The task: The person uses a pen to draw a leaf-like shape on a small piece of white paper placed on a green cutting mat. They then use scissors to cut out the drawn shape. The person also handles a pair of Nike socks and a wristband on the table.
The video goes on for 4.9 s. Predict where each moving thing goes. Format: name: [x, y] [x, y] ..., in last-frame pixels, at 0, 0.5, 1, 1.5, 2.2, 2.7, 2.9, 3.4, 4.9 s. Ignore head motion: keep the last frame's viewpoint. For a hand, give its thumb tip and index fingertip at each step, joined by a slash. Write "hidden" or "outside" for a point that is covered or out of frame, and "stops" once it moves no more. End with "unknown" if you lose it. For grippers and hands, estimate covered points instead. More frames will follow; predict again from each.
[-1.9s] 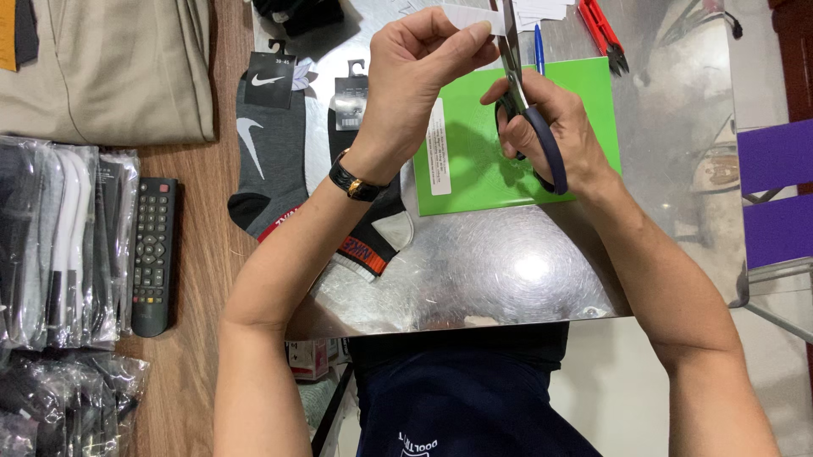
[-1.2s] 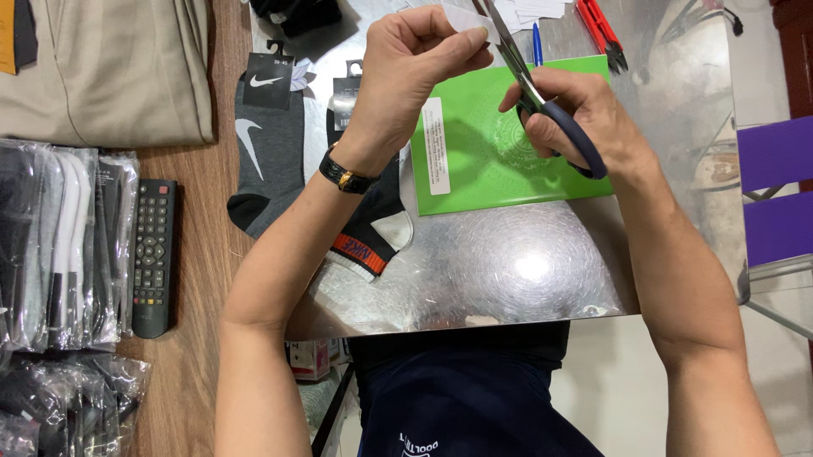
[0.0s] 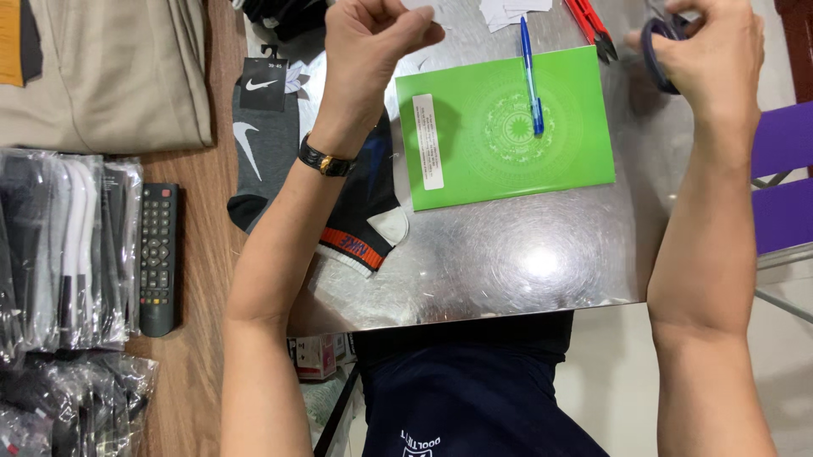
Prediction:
dark-handled scissors: [657, 44] [627, 57] stops
white paper leaf cutout: [448, 56] [438, 107] [437, 121] [444, 102] [459, 108] [457, 130] [465, 124] [461, 120] [470, 135]
blue ballpoint pen: [530, 76] [530, 76] [530, 76] [530, 76] [530, 76] [530, 76] [530, 76] [603, 45] [521, 73]
left hand: [423, 9]/[421, 24] [447, 124]/[433, 131] [442, 136]/[432, 136] [449, 135]/[443, 122] [439, 117]/[438, 95] [430, 146]/[448, 134] [449, 155]/[457, 142] [467, 204]/[454, 144] [465, 222]/[464, 140]
right hand: [642, 42]/[668, 17] [605, 20]/outside outside [433, 116]/[437, 104] [461, 93]/[458, 92] [474, 153]/[474, 127] [527, 86]/[555, 66] [624, 51]/[623, 57] [499, 101]/[508, 103]

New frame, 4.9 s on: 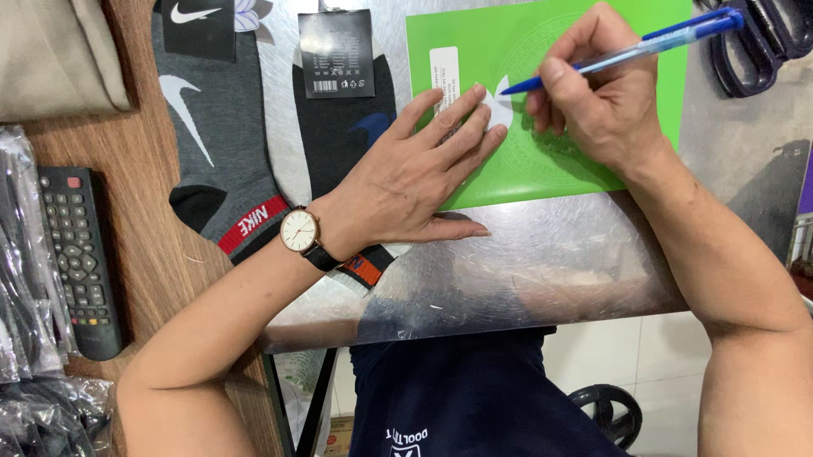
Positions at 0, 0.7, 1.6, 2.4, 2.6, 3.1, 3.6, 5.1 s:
blue ballpoint pen: [622, 55] [602, 76] [600, 72] [615, 56] [614, 54] [613, 55] [612, 56] [598, 73]
right hand: [551, 66]/[562, 69] [523, 92]/[551, 85] [528, 88]/[553, 82] [540, 71]/[564, 65] [537, 70]/[558, 69] [535, 71]/[556, 65] [537, 79]/[558, 73] [535, 102]/[557, 92]

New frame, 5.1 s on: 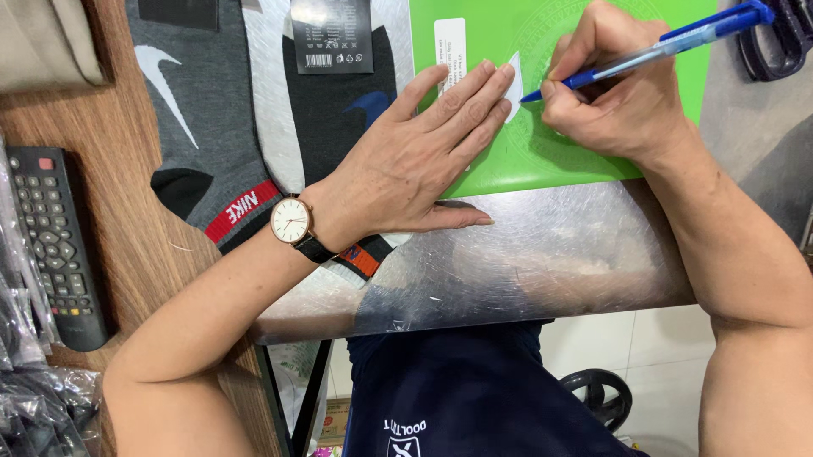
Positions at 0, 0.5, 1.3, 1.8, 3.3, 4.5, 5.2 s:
blue ballpoint pen: [645, 56] [624, 79] [633, 51] [638, 45] [628, 40] [620, 35] [617, 37]
left hand: [485, 223]/[503, 101] [470, 194]/[501, 99] [461, 187]/[494, 109] [454, 177]/[487, 97] [458, 182]/[484, 114] [460, 192]/[490, 108] [461, 190]/[491, 108]
right hand: [548, 82]/[574, 71] [531, 110]/[562, 101] [542, 65]/[561, 60] [543, 90]/[571, 83] [536, 67]/[557, 63] [530, 45]/[551, 43] [524, 47]/[547, 48]

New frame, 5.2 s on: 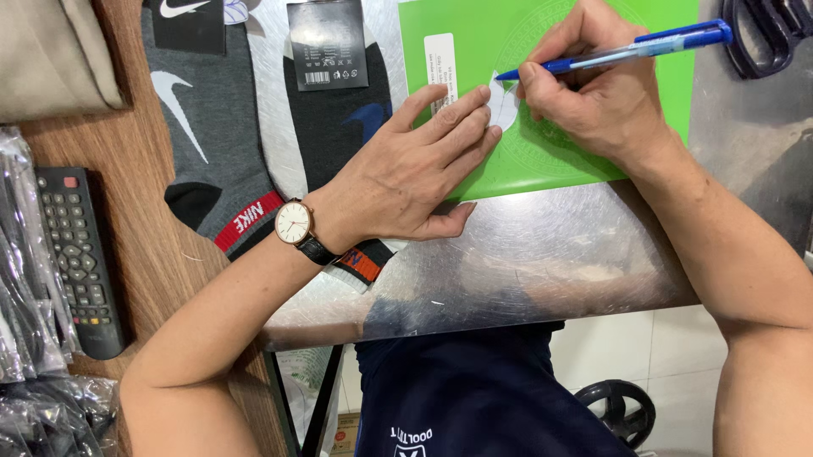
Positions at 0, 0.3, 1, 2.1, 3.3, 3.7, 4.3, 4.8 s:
blue ballpoint pen: [612, 55] [608, 64] [608, 64] [600, 74] [613, 69] [605, 73] [611, 58] [605, 69]
left hand: [465, 203]/[492, 125] [466, 202]/[492, 124] [465, 201]/[493, 123] [454, 196]/[479, 122] [450, 183]/[488, 122] stops
right hand: [522, 66]/[545, 66] [524, 77]/[544, 75] [522, 82]/[540, 77] [513, 102]/[534, 93] [520, 96]/[548, 92] [516, 101]/[541, 92] [522, 68]/[541, 65] [518, 96]/[544, 89]

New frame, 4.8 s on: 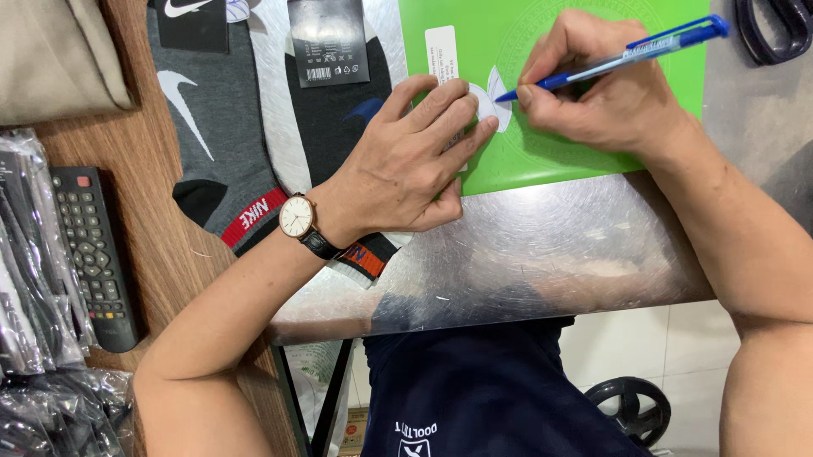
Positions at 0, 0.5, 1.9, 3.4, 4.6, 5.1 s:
white paper leaf cutout: [493, 102] [493, 102] [488, 101] [484, 100] [504, 117] [503, 117]
left hand: [452, 179]/[487, 116] [451, 183]/[487, 116] [452, 188]/[486, 116] [451, 188]/[485, 116] [464, 209]/[490, 136] [461, 207]/[491, 135]

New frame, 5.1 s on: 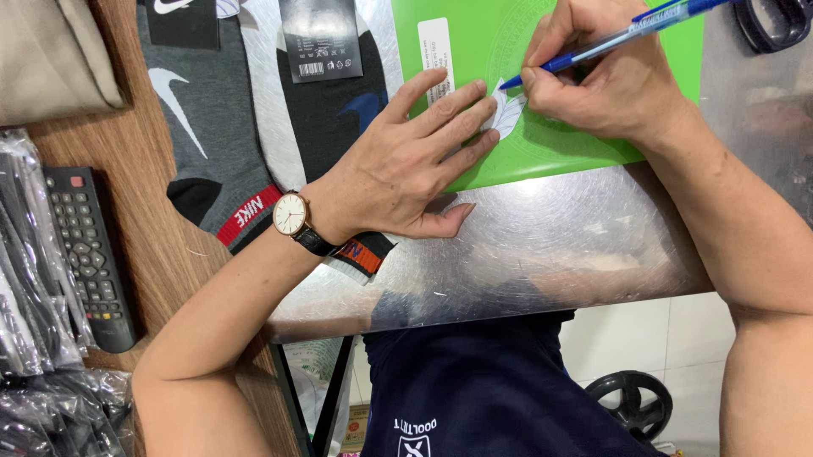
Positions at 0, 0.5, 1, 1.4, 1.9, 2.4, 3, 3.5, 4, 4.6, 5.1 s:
white paper leaf cutout: [506, 112] [506, 112] [506, 112] [506, 112] [506, 112] [506, 112] [506, 112] [506, 112] [501, 114] [465, 107] [465, 106]
blue ballpoint pen: [612, 42] [613, 51] [611, 57] [608, 56] [615, 48] [623, 58] [598, 79] [605, 67] [611, 61] [600, 78] [592, 75]
left hand: [459, 204]/[489, 130] [457, 204]/[488, 129] [461, 203]/[484, 132] [459, 203]/[484, 131] [458, 203]/[483, 131] [461, 206]/[479, 134] [457, 203]/[476, 139] [457, 202]/[474, 140] [454, 202]/[474, 138] [466, 185]/[465, 130] [465, 187]/[465, 130]
right hand: [526, 72]/[545, 66] [535, 92]/[559, 81] [525, 102]/[550, 97] [520, 102]/[544, 94] [518, 79]/[539, 73] [528, 102]/[556, 91] [519, 122]/[537, 112] [514, 100]/[539, 87] [525, 105]/[548, 94] [515, 113]/[535, 103] [507, 107]/[525, 94]

